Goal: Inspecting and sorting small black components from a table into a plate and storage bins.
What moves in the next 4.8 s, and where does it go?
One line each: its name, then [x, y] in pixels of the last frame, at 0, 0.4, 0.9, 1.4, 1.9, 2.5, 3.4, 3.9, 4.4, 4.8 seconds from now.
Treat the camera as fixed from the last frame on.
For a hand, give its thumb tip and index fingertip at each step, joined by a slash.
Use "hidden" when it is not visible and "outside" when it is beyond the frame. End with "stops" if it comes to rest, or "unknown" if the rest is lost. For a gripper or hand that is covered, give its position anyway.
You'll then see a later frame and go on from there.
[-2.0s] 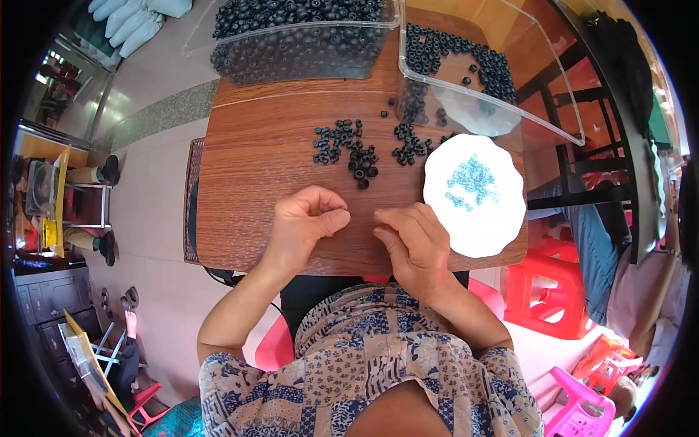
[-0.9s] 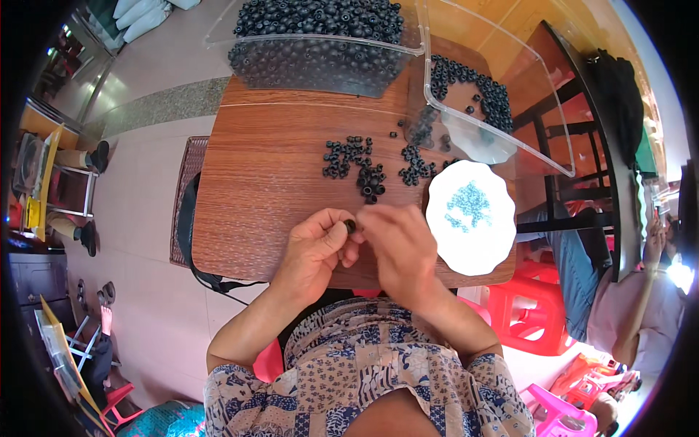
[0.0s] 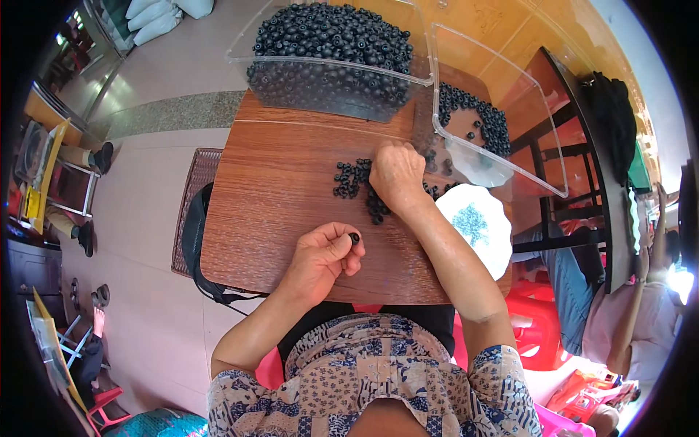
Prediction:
round black bead: [360, 239] [360, 237] [381, 245] [381, 249] [397, 259] [389, 246] [414, 262] [417, 268] [414, 263] [406, 246]
right hand: [382, 167]/[384, 163] [388, 210]/[385, 197] [396, 248]/[397, 239] [392, 256]/[390, 244] [409, 267]/[415, 256] [455, 269]/[457, 256] [458, 266]/[460, 259] [427, 271]/[430, 261] [419, 267]/[424, 257] [424, 273]/[429, 260]

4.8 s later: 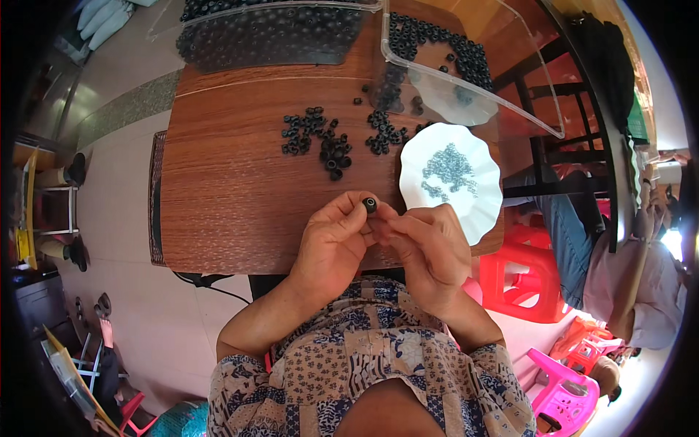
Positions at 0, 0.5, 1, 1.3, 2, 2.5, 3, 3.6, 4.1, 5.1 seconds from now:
round black bead: [369, 204] [370, 199] [366, 200] [366, 200] [379, 215] [382, 219] [379, 219] [373, 212] [371, 215] hidden
left hand: [356, 202]/[374, 199] [360, 197]/[376, 195] [356, 198]/[376, 200] [352, 198]/[374, 200] [373, 216]/[381, 206] [380, 227]/[383, 210] [379, 225]/[381, 212] [364, 211]/[373, 204] [366, 217]/[373, 207] [332, 86]/[322, 67]
right hand: [395, 234]/[397, 220] [367, 231]/[367, 209] [365, 242]/[358, 218] [364, 241]/[357, 221] [395, 226]/[403, 206] [401, 223]/[400, 208] [402, 222]/[396, 214] [382, 219]/[386, 201] [378, 219]/[382, 205] [388, 240]/[390, 224]

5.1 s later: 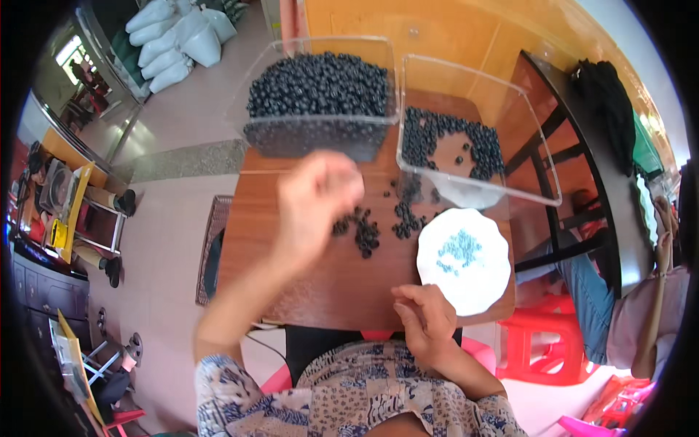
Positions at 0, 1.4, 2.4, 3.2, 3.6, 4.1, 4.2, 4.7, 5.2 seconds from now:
round black bead: [366, 253] [361, 260] hidden [405, 285] [406, 289] [402, 289] [398, 288] stops
left hand: [359, 185]/[352, 170] [361, 267]/[361, 257] [390, 272]/[391, 257] [403, 292]/[404, 277] [403, 289]/[406, 280] [401, 289]/[402, 285] [397, 288]/[398, 284] stops
right hand: [403, 303]/[403, 289] [399, 304]/[399, 296] [400, 296]/[401, 290] [413, 293]/[419, 282] [416, 307]/[418, 294] [473, 271]/[472, 264] [477, 271]/[475, 262] [488, 272]/[487, 260] [483, 273]/[485, 267]

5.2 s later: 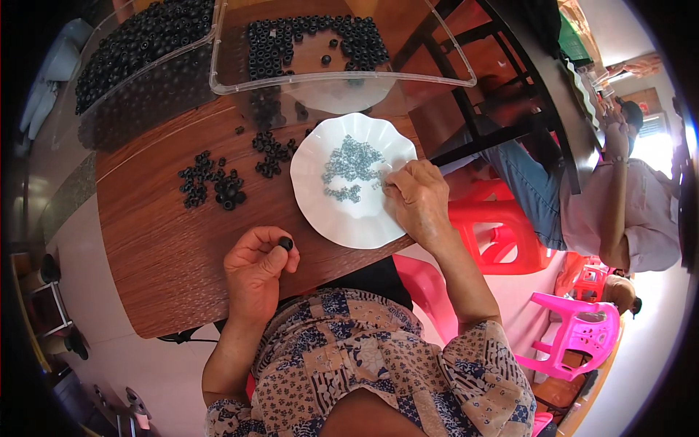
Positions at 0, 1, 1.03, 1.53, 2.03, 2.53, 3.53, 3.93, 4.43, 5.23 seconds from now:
round black bead: [285, 244] [296, 243] [295, 243] [297, 247] [283, 248] [248, 252] [266, 236] [276, 238] [281, 238] [285, 233]
left hand: [281, 247]/[283, 238] [295, 248]/[297, 234] [294, 248]/[297, 234] [293, 252]/[296, 237] [278, 252]/[285, 239] [242, 258]/[246, 245] [256, 240]/[264, 226] [271, 242]/[277, 227] [273, 239]/[283, 229] [277, 236]/[288, 222]
right hand: [394, 187]/[394, 182] [316, 250]/[315, 242] [316, 250]/[315, 243] [308, 249]/[310, 239] [288, 253]/[291, 244] [260, 177]/[247, 171] [281, 242]/[274, 232] [290, 239]/[275, 233] [292, 235]/[281, 231] [291, 238]/[285, 227]

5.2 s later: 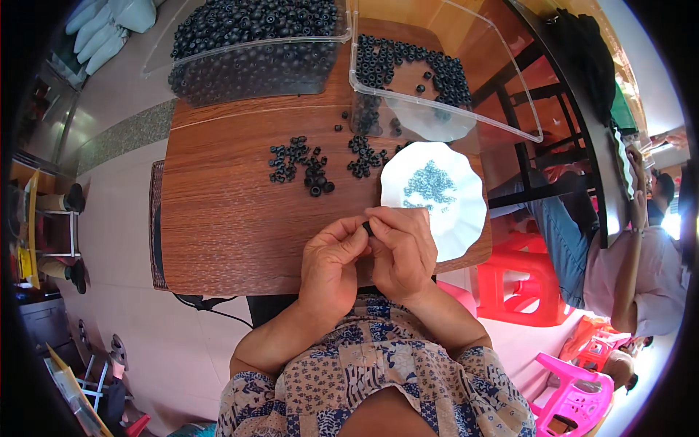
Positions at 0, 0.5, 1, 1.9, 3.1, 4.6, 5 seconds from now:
left hand: [360, 228]/[370, 220] [359, 225]/[367, 216] [361, 220]/[366, 208] [359, 235]/[369, 224] [347, 232]/[365, 228] [255, 62]/[251, 43] [306, 201]/[306, 185]
right hand: [372, 233]/[376, 221] [368, 229]/[374, 215] [363, 230]/[369, 207] [366, 241]/[374, 213] [359, 242]/[377, 222] [385, 251]/[389, 232] [386, 260]/[387, 244]

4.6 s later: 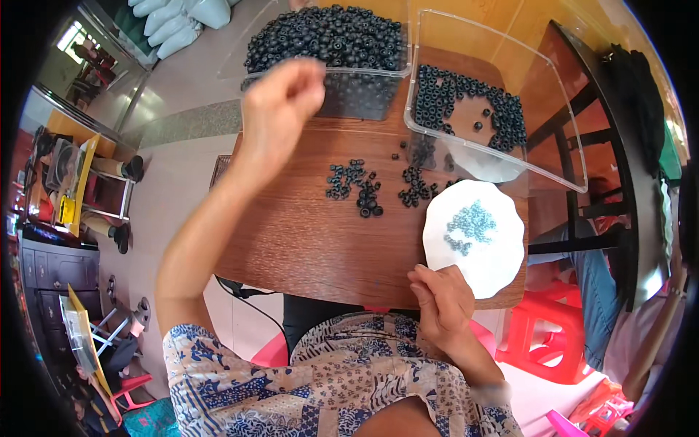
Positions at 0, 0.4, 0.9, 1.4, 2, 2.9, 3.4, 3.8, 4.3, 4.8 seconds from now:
round black bead: [365, 212] [365, 212] [361, 225] [378, 266] [389, 267] [392, 268] [390, 281] [386, 281] [392, 279] [403, 277]
left hand: [317, 89]/[315, 71] [353, 222]/[355, 208] [360, 234]/[362, 220] [376, 264]/[373, 236] [380, 263]/[387, 246] [381, 263]/[391, 256] [384, 279]/[391, 266] [383, 282]/[388, 278] [388, 279]/[393, 276] [399, 281]/[403, 269]
right hand: [417, 282]/[422, 264] [416, 290]/[418, 276] [415, 291]/[417, 279] [397, 281]/[403, 261] [394, 280]/[401, 261] [396, 280]/[401, 262] [397, 285]/[394, 267] [473, 272]/[475, 259] [486, 260]/[484, 250] [420, 284]/[417, 273]

